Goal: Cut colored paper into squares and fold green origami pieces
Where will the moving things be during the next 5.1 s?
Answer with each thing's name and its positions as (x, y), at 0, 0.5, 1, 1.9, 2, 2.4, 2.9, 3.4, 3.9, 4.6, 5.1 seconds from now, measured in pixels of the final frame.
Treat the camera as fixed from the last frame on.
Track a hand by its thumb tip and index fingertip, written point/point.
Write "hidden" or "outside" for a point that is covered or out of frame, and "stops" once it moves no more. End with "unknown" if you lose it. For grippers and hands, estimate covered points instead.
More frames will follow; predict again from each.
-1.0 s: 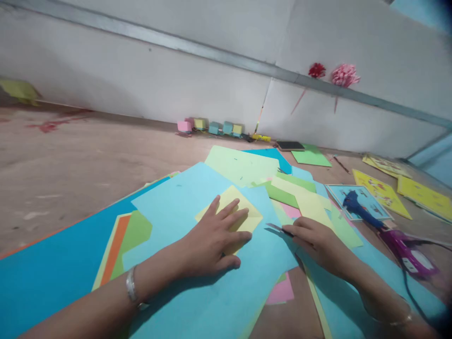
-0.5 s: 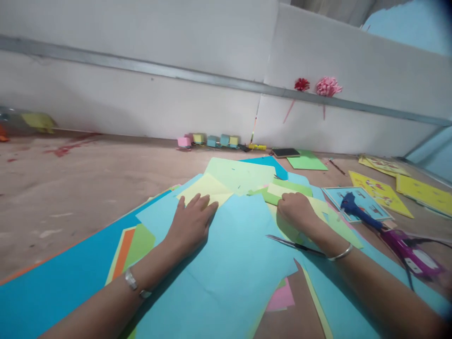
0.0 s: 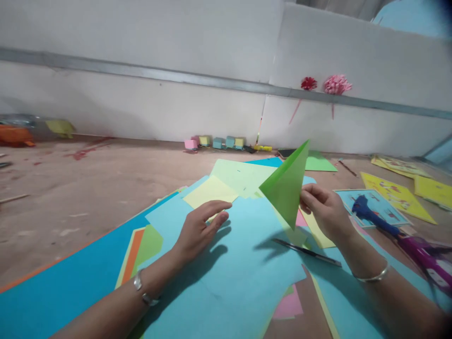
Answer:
metal craft knife: (308, 252) hidden hidden (305, 237) (305, 238) (303, 240) (302, 239) (301, 240) (299, 243) (295, 245) (295, 254)
creased green paper square: (288, 186) (253, 246) (251, 253) (244, 251) (245, 250) (245, 251) (244, 261) (245, 271) (245, 271) (247, 267) (247, 260)
left hand: (227, 212)/(232, 209) (239, 232)/(237, 226) (225, 225)/(233, 229) (247, 266)/(249, 228) (247, 264)/(250, 230) (246, 255)/(251, 230) (241, 239)/(237, 211) (230, 229)/(231, 234) (233, 226)/(235, 232) (232, 226)/(234, 236) (230, 224)/(233, 222)
right hand: (300, 190)/(298, 200) (263, 233)/(271, 241) (268, 240)/(267, 249) (315, 242)/(313, 245) (314, 243)/(311, 246) (311, 244)/(310, 248) (309, 243)/(309, 247) (308, 244)/(307, 247) (303, 243)/(301, 248) (304, 243)/(299, 249) (305, 248)/(298, 253)

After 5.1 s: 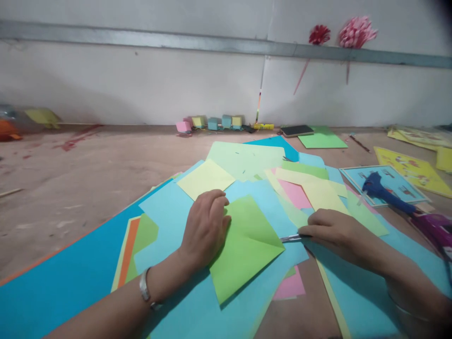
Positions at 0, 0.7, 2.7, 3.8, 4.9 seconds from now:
metal craft knife: (298, 237) (291, 234) (269, 263) (236, 287) (312, 197)
creased green paper square: (245, 247) (238, 226) (236, 227) (235, 226) (239, 224)
left hand: (226, 211)/(230, 207) (252, 252)/(264, 239) (258, 260)/(269, 236) (254, 255)/(268, 235) (255, 260)/(270, 236)
right hand: (309, 232)/(301, 236) (298, 231)/(310, 239) (277, 270)/(268, 266) (249, 280)/(265, 282) (315, 196)/(313, 197)

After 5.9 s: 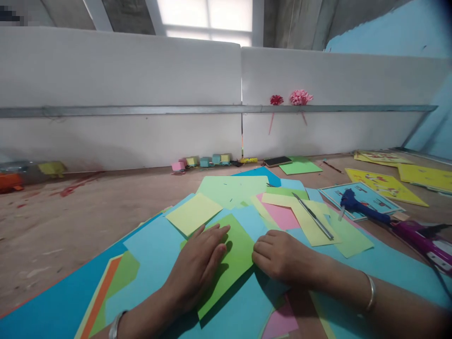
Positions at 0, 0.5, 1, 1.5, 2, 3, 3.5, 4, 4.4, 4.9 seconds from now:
creased green paper square: (230, 259) (231, 223) (233, 210) (246, 242) (238, 238) (242, 227) (244, 234) (248, 231) (236, 226) (242, 225)
left hand: (220, 246)/(228, 228) (192, 219)/(206, 216) (202, 225)/(202, 225) (209, 238)/(216, 238) (208, 228)/(205, 230) (203, 229)/(198, 204) (210, 234)/(208, 219) (210, 240)/(219, 229) (208, 229)/(200, 224) (215, 233)/(212, 239)
right hand: (257, 252)/(262, 260) (272, 224)/(269, 233) (269, 217)/(270, 218) (273, 214)/(264, 215) (263, 228)/(261, 214) (265, 217)/(271, 221) (264, 221)/(269, 224) (268, 218)/(270, 222) (267, 235)/(256, 220) (265, 224)/(267, 230)

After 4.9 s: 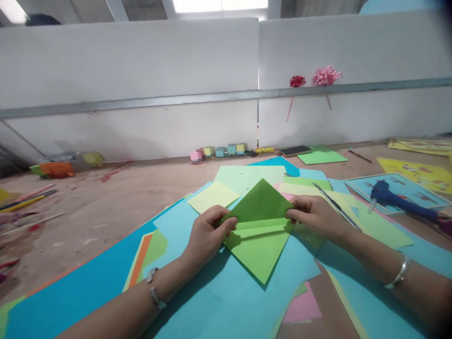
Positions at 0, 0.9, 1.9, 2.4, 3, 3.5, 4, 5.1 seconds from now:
creased green paper square: (261, 212) (261, 216) (258, 209) (270, 217) (264, 212) (279, 241) (278, 226) (272, 249)
left hand: (235, 218)/(232, 223) (245, 233)/(238, 240) (255, 234)/(243, 241) (262, 242)/(253, 250) (260, 239)/(247, 246) (267, 263)/(264, 250) (261, 256)/(259, 255) (235, 221)/(258, 220)
right hand: (286, 212)/(288, 218) (288, 210)/(286, 205) (308, 179)/(301, 187) (271, 233)/(280, 254) (292, 203)/(303, 216) (272, 253)/(273, 261) (275, 242)/(282, 261) (268, 228)/(272, 246)

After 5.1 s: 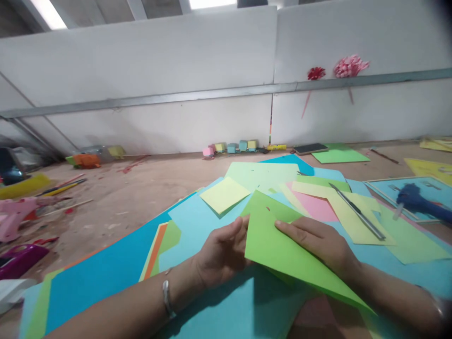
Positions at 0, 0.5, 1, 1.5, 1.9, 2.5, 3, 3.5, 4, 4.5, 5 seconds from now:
creased green paper square: (286, 250) (276, 269) (270, 248) (264, 238) (261, 232) (265, 233) (269, 252) (268, 265) (268, 247) (274, 225) (269, 247)
left hand: (249, 218)/(271, 218) (246, 220)/(269, 220) (244, 207)/(255, 211) (244, 205)/(249, 211) (246, 208)/(255, 211) (258, 218)/(256, 214) (262, 236)/(263, 223) (255, 249)/(263, 220) (268, 245)/(277, 225) (261, 237)/(257, 240) (268, 240)/(259, 245)
right hand: (281, 228)/(285, 246) (285, 241)/(268, 226) (287, 258)/(272, 241) (286, 261)/(275, 244) (290, 239)/(290, 248) (299, 214)/(289, 210) (290, 253)/(270, 253) (290, 255)/(277, 258) (286, 240)/(305, 256) (286, 226)/(309, 238) (284, 241)/(309, 246)

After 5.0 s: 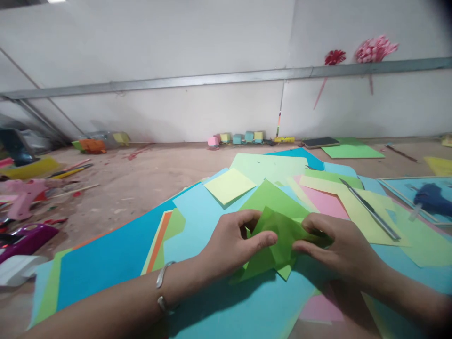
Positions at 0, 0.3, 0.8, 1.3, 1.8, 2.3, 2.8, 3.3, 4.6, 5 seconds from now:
creased green paper square: (277, 241) (271, 252) (272, 253) (277, 257) (283, 236) (281, 217) (277, 219) (280, 220) (271, 218) (276, 217)
left hand: (276, 233)/(265, 238) (266, 227)/(253, 239) (267, 228)/(258, 240) (268, 229)/(255, 242) (264, 226)/(256, 238) (251, 215)/(254, 221) (248, 221)/(254, 222) (243, 229)/(269, 223) (249, 245)/(253, 250) (272, 247)/(284, 233)
right hand: (292, 235)/(319, 243) (291, 237)/(309, 245) (295, 234)/(291, 234) (290, 228)/(289, 231) (272, 204)/(282, 211) (279, 190)/(282, 196) (276, 199)/(281, 202) stops

